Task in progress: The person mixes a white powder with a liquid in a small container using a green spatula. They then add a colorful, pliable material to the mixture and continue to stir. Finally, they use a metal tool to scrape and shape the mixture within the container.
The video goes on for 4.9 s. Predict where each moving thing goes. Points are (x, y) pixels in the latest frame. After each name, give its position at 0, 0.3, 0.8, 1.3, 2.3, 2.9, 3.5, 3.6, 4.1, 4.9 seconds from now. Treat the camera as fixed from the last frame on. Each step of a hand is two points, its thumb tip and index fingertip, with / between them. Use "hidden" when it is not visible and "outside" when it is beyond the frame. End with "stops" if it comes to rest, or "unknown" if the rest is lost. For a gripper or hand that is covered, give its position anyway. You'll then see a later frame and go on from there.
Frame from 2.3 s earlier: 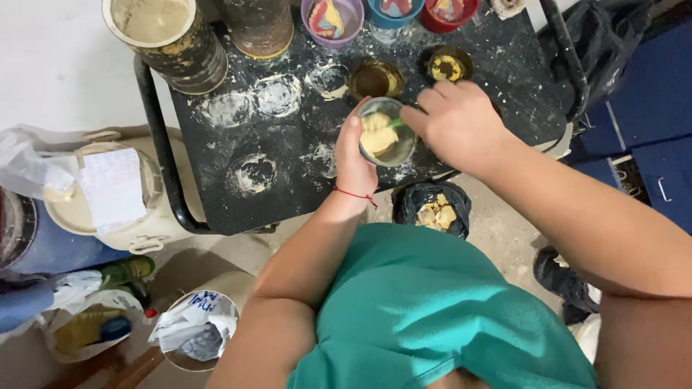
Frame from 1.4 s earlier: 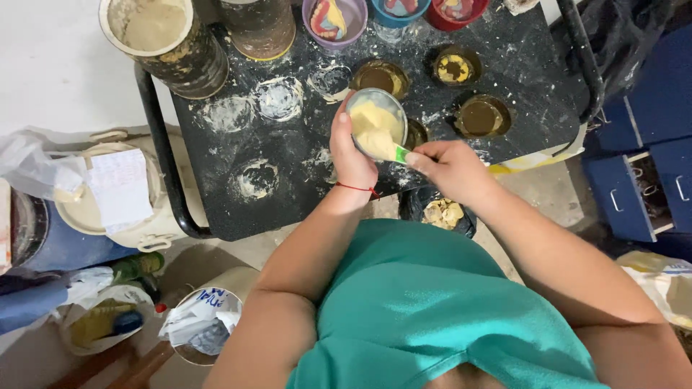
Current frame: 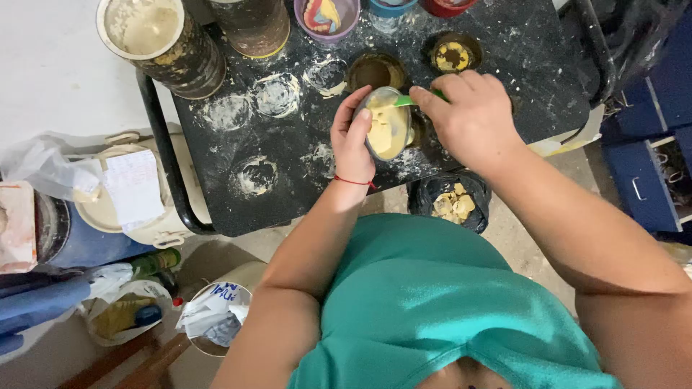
small gray mixing bowl: (385, 124) (378, 118) (329, 111) (329, 120) (350, 120) (390, 127) (403, 135) (402, 134) (430, 120) (404, 116)
green spatula: (407, 100) (391, 153) (427, 121) (418, 130) (439, 125) (425, 138) (426, 98) (424, 116) (451, 79) (405, 142)
left hand: (369, 112)/(366, 89) (342, 110)/(355, 85) (294, 108)/(308, 91) (285, 116)/(299, 96) (316, 104)/(332, 89) (365, 101)/(379, 97) (399, 121)/(402, 100) (397, 128)/(400, 98) (427, 102)/(429, 79) (382, 95)/(390, 77)
right hand: (426, 106)/(417, 100) (400, 163)/(396, 160) (435, 130)/(432, 125) (438, 134)/(424, 127) (459, 136)/(450, 124) (443, 149)/(435, 139) (445, 102)/(435, 87) (448, 119)/(439, 104) (483, 82)/(467, 60) (446, 152)/(435, 139)

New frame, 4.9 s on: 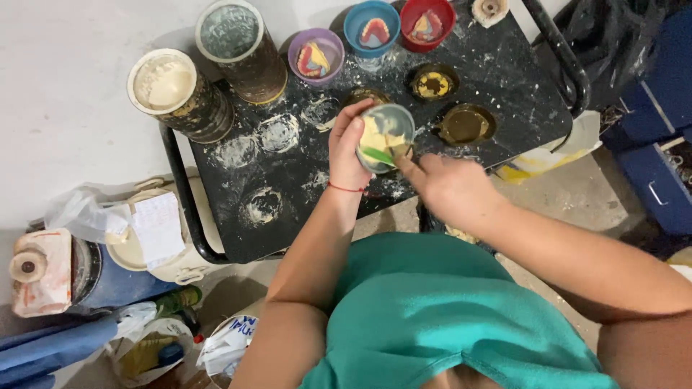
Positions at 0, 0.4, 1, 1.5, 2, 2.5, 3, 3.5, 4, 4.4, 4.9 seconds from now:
small gray mixing bowl: (385, 137) (386, 137) (383, 137) (380, 135) (322, 133) (321, 176) (324, 179) (331, 177) (329, 171) (310, 174) (301, 152)
green spatula: (386, 159) (393, 130) (389, 147) (398, 149) (405, 137) (405, 150) (409, 137) (424, 139) (408, 164) (373, 173) (340, 126)
left hand: (363, 121)/(369, 106) (366, 120)/(366, 107) (368, 121)/(366, 102) (373, 127)/(368, 107) (288, 129)/(302, 120) (286, 174)/(296, 165) (289, 180)/(300, 165) (294, 177)/(307, 159) (300, 161)/(316, 151) (286, 162)/(299, 152) (280, 163)/(285, 153)
right hand: (423, 164)/(412, 154) (421, 161)/(411, 149) (421, 150)/(414, 145) (408, 170)/(409, 157) (415, 150)/(408, 141) (422, 153)/(414, 144) (422, 144)/(417, 135) (441, 149)/(431, 137) (425, 163)/(412, 152) (385, 173)/(385, 170) (342, 140)/(339, 142)

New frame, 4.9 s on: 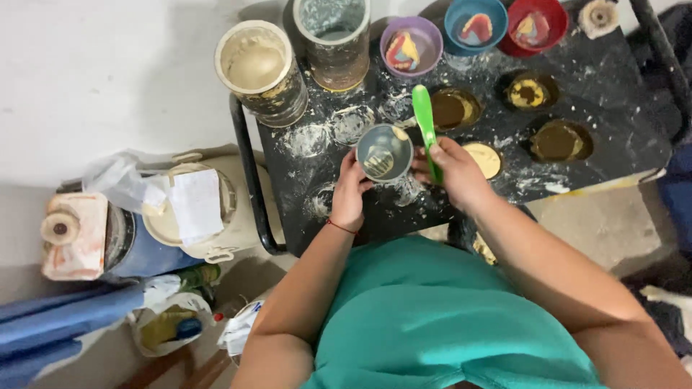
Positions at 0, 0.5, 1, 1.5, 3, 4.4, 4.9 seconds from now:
green spatula: (427, 130) (374, 150) stops
pink denture on blue cast: (476, 28) (476, 28) (465, 38) outside (650, 324) (636, 268) (521, 191)
brass flask with plaster: (480, 161) (480, 161) (480, 161) (480, 161) (480, 161) (470, 166) (472, 186)
left hand: (359, 161)/(358, 149) (379, 189)/(369, 175) (368, 244)/(363, 236) (370, 267)/(366, 257) (247, 313)/(239, 302) (468, 190)/(460, 136) (472, 213)/(461, 156)
right hand: (433, 146)/(425, 147) (414, 126)/(409, 115) (475, 37)/(467, 33) outside (654, 321)/(666, 313) (636, 272)/(654, 263) (521, 189)/(524, 178)

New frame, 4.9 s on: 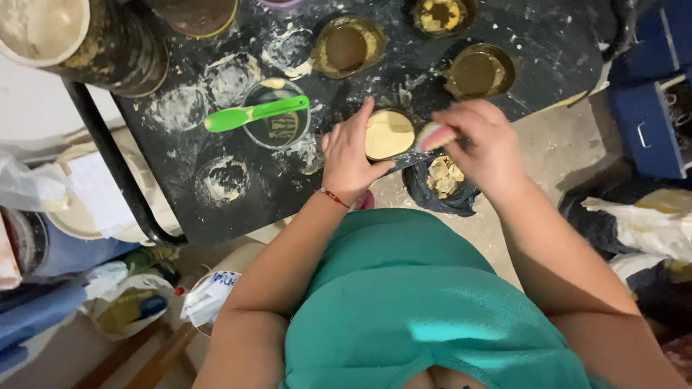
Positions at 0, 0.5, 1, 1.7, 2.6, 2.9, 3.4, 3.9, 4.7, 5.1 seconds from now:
pink denture on blue cast: (437, 136) (393, 133) (393, 134) (390, 135) stops
left hand: (391, 166)/(369, 100) (372, 187)/(344, 140) (376, 179)/(358, 141) (384, 170)/(375, 133) (384, 168)/(373, 129) (383, 166)/(374, 129) (321, 220)/(304, 198) outside outside outside
right hand: (437, 133)/(436, 121) (392, 131)/(388, 121) (396, 118)/(394, 98) (405, 131)/(402, 118) (404, 133)/(401, 116) (402, 133)/(401, 115) (435, 101)/(431, 93) (209, 317)/(177, 319) outside outside

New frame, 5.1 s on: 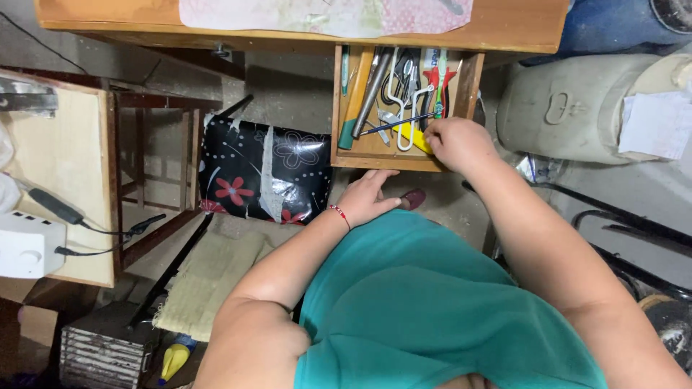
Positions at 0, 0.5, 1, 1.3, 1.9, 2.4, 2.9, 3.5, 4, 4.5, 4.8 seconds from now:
wooden drawer: (405, 110) (406, 115) (404, 114) (403, 112) (396, 113) (422, 76) (593, 184) hidden hidden hidden hidden
metal wax knife: hidden (374, 72) (374, 72) (368, 93) (387, 86) (579, 163) (619, 364) outside outside outside outside
thick gray metal rod: (371, 95) (371, 95) (370, 101) (380, 117) (380, 117) hidden hidden hidden hidden hidden hidden
left hand: (398, 201)/(396, 170) (396, 209)/(396, 182) (396, 206)/(396, 183) (396, 205)/(396, 182) (398, 204)/(397, 180) (417, 126)/(410, 109) (601, 339)/(678, 315) outside (619, 346)/(606, 326) (599, 276)/(601, 255) outside
right hand: (431, 138)/(430, 136) (424, 128)/(422, 127) (364, 113)/(363, 105) (371, 96)/(377, 99) (370, 85)/(377, 97) (553, 225)/(558, 191) (590, 372)/(606, 366) outside outside outside outside

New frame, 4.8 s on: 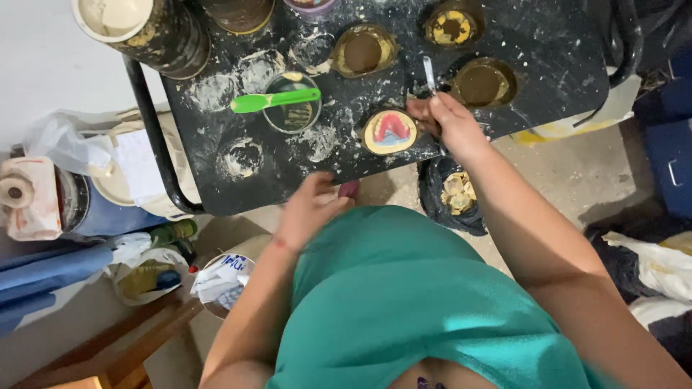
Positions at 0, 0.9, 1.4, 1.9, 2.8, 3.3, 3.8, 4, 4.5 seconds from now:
metal wax knife: (431, 84) (444, 92) (432, 105) (417, 120) (415, 120) (422, 115) (417, 120) (417, 121) (432, 116)
left hand: (339, 204)/(325, 182) (387, 158)/(376, 90) (382, 157)/(362, 123) (387, 158)/(378, 136) (382, 155)/(379, 137) (385, 160)/(374, 135) (383, 158)/(378, 140) (383, 158)/(377, 139) (388, 162)/(385, 140)
right hand: (435, 98)/(425, 113) (438, 110)/(430, 109) (413, 122)/(417, 120) (399, 130)/(397, 119) (398, 131)/(397, 120) (403, 127)/(404, 118) (398, 129)/(397, 119) (399, 130)/(397, 120) (439, 128)/(434, 112)

